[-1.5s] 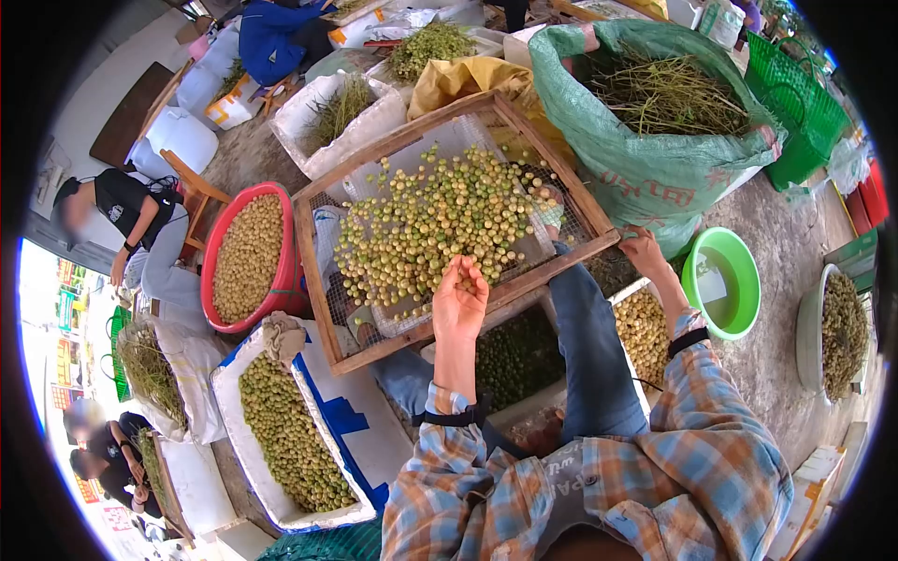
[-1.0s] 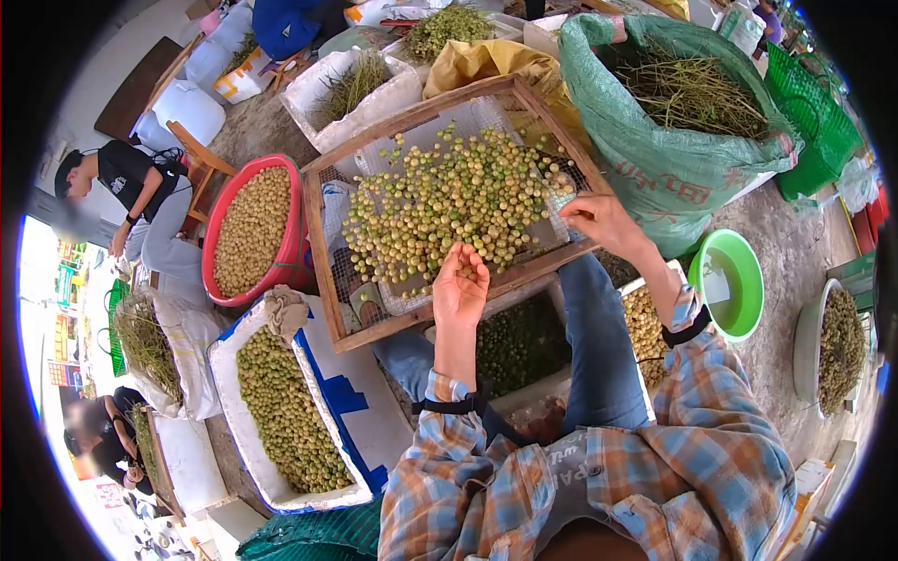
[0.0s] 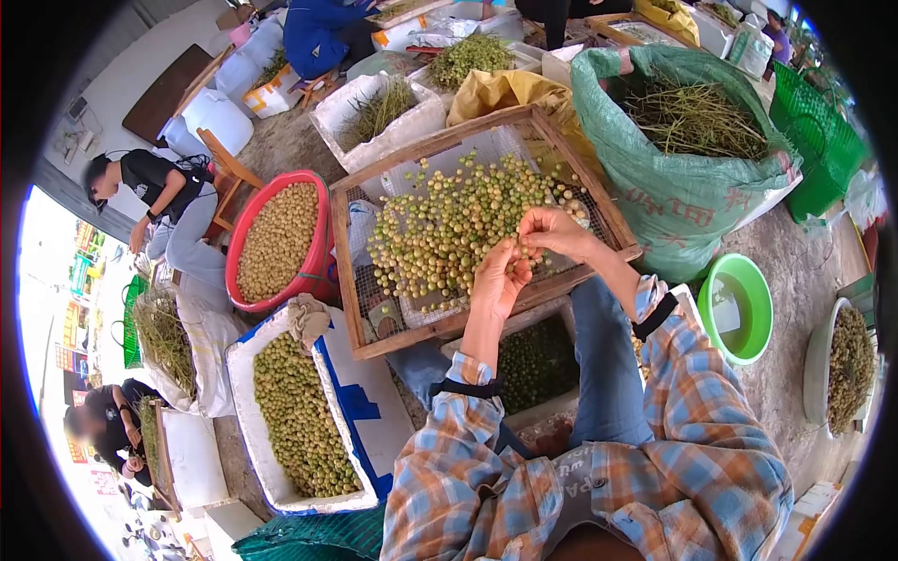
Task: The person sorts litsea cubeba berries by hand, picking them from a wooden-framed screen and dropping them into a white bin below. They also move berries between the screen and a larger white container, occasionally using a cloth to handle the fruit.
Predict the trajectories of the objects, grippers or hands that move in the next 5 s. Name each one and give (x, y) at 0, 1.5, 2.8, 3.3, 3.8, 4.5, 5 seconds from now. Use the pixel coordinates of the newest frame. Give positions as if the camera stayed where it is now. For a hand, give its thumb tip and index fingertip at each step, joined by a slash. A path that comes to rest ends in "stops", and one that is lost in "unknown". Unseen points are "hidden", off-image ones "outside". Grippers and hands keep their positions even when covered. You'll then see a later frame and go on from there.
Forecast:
left hand: (505, 243)/(511, 240) (474, 255)/(495, 245) (429, 262)/(422, 251) (476, 244)/(477, 240) (475, 260)/(477, 260) (499, 313)/(499, 311) (460, 277)/(462, 277)
right hand: (523, 240)/(524, 236) (660, 230)/(660, 226) (475, 233)/(482, 232) (528, 204)/(531, 203) (646, 237)/(647, 218) (492, 233)/(496, 235) (486, 228)/(491, 230)

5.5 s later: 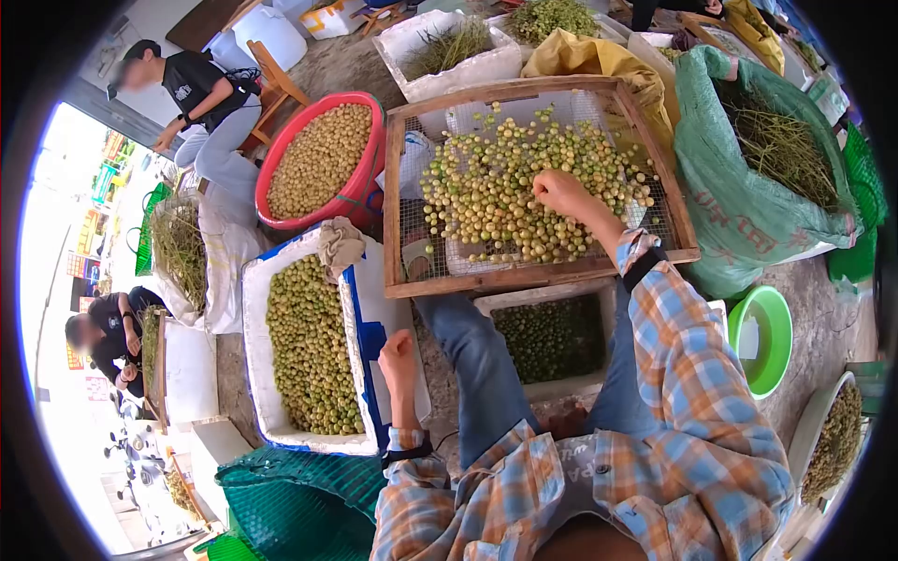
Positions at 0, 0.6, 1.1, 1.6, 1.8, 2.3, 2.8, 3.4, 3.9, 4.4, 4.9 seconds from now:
handful of green berries: hidden hidden hidden hidden hidden hidden (501, 192) (509, 205) (514, 207) (531, 209) (529, 210)
left hand: (407, 341)/(405, 333) (414, 328)/(409, 318) (454, 237)/(452, 224) (510, 180)/(511, 175) (509, 181)/(510, 180) (495, 189)/(502, 182) (493, 187)/(494, 181) (503, 195)/(503, 192) (506, 197)/(509, 193) (516, 190)/(527, 188) (519, 193)/(524, 195)
right hand: (542, 190)/(540, 192) (563, 199)/(555, 193) (566, 160)/(555, 150) (563, 151)/(559, 152) (582, 158)/(578, 160) (586, 188)/(587, 187) (579, 181)/(574, 177) (574, 194)/(568, 191) (574, 191)/(574, 185) (567, 178)/(554, 173) (556, 187)/(547, 190)

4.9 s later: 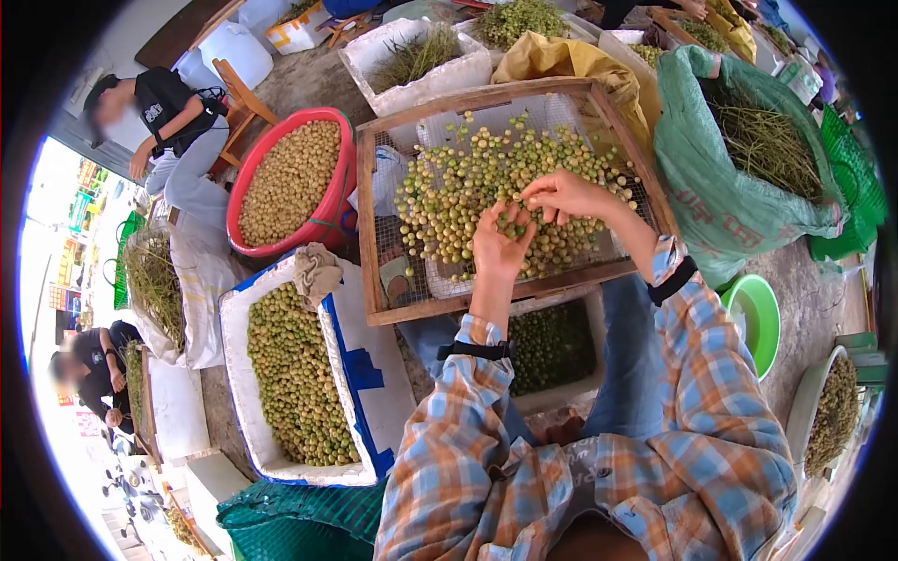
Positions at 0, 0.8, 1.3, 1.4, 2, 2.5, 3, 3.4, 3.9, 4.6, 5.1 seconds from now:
handful of green berries: (511, 226) (473, 238) (484, 231) (485, 231) (496, 238) (537, 292) hidden hidden hidden hidden hidden
left hand: (500, 208)/(505, 210) (453, 222)/(462, 215) (470, 214)/(479, 212) (470, 215)/(478, 212) (480, 221)/(490, 215) (517, 270)/(539, 267) (560, 323)/(562, 314) (507, 258)/(515, 248) (493, 243)/(500, 235) (472, 200)/(478, 196) (464, 202)/(469, 200)
right hand: (538, 200)/(529, 203) (588, 175)/(589, 175) (562, 173)/(566, 176) (564, 173)/(570, 177) (542, 176)/(540, 174) (596, 224)/(588, 221) (534, 165)/(532, 151) (525, 150)/(514, 146) (520, 157)/(515, 153) (513, 151)/(504, 146) (509, 154)/(507, 149)

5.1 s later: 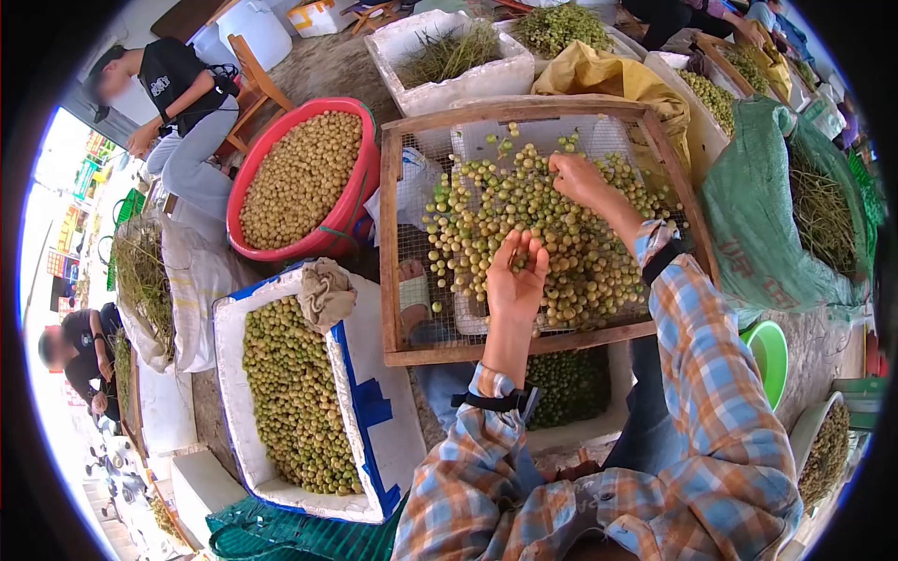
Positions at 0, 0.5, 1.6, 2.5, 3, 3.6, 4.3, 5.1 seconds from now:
handful of green berries: (521, 258) (524, 262) (531, 273) (534, 272) (541, 275) (554, 276) (549, 270) (546, 269)
left hand: (511, 236)/(517, 234) (516, 236)/(521, 233) (518, 246)/(526, 241) (525, 247)/(535, 240) (531, 249)/(540, 243) (543, 248)/(553, 242) (543, 243)/(549, 238) (538, 243)/(546, 238)
right hand: (558, 180)/(557, 174) (552, 180)/(551, 180) (692, 151)/(697, 152) (503, 153)/(503, 148) (685, 139)/(687, 141) (643, 173)/(647, 171) (633, 165)/(634, 159) (615, 199)/(607, 195)

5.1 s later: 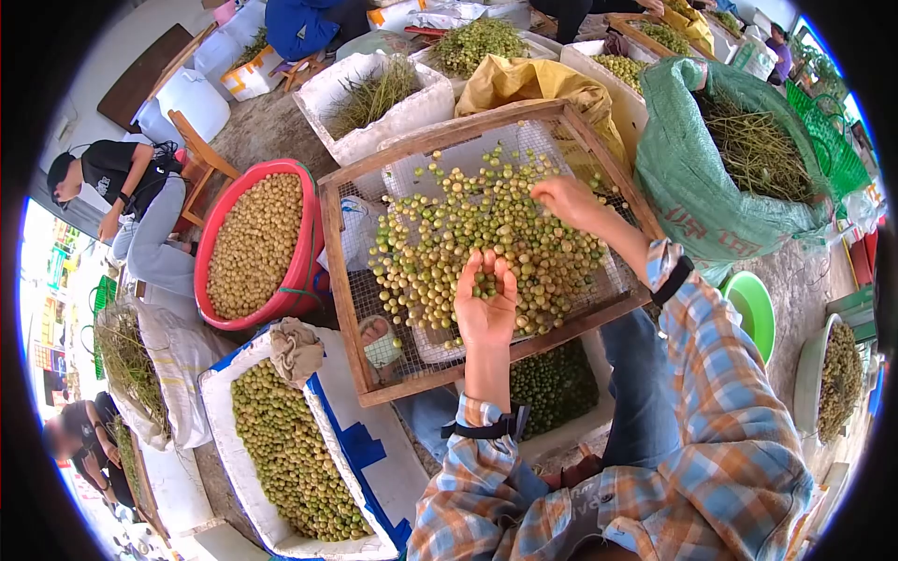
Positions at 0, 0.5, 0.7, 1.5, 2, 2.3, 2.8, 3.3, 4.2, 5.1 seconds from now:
handful of green berries: (485, 285) (485, 284) (486, 284) (484, 284) (505, 289) (498, 284) (487, 282) (489, 283) (486, 282) (482, 284)
left hand: (472, 262)/(479, 256) (473, 262)/(477, 255) (473, 261)/(478, 255) (469, 263)/(474, 258) (493, 260)/(498, 259) (481, 254)/(491, 249) (471, 258)/(473, 247) (475, 261)/(475, 251) (471, 262)/(473, 251) (464, 265)/(474, 257)
right hand: (543, 200)/(535, 198) (550, 193)/(545, 189) (540, 196)/(538, 192) (513, 192)/(515, 194) (504, 259)/(498, 257) (545, 156)/(537, 155) (536, 197)/(540, 194) (540, 199)/(544, 193) (624, 139)/(624, 140) (532, 190)/(527, 185)

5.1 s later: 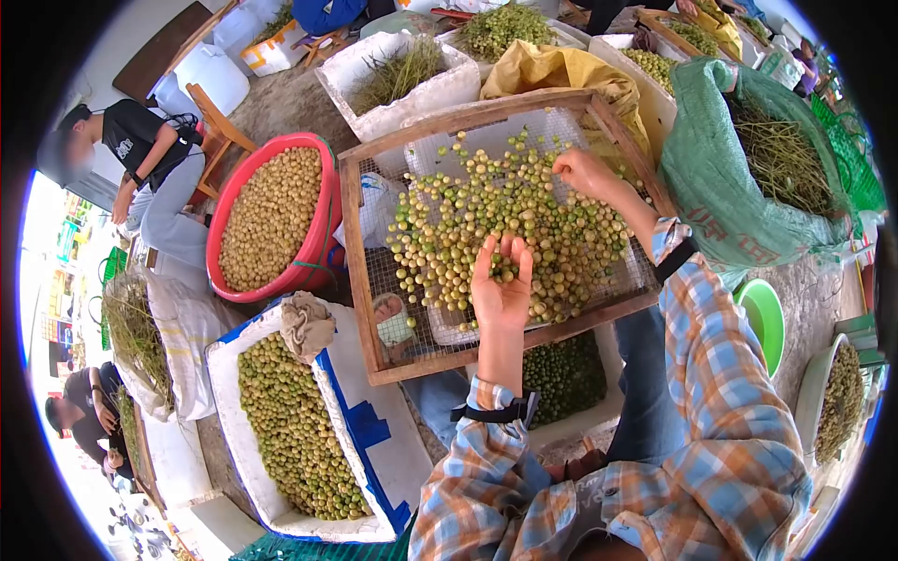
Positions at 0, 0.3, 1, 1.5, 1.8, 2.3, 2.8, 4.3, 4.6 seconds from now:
handful of green berries: (502, 268) (500, 267) (485, 269) (484, 268) (488, 274) (569, 370) (553, 419) hidden hidden
left hand: (485, 247)/(496, 239) (484, 246)/(494, 239) (466, 246)/(471, 243) (466, 246)/(472, 241) (469, 250)/(478, 246) (528, 353)/(570, 344) (552, 396)/(555, 393) (527, 327)/(533, 315) (518, 259)/(515, 245)
right hand: (557, 177)/(552, 171) (543, 184)/(544, 181) (573, 178)/(566, 177) (546, 186)/(546, 187) (580, 175)/(574, 177) (729, 316)/(721, 318) (690, 338)/(687, 336) (533, 199)/(537, 202) (529, 243)/(530, 248)

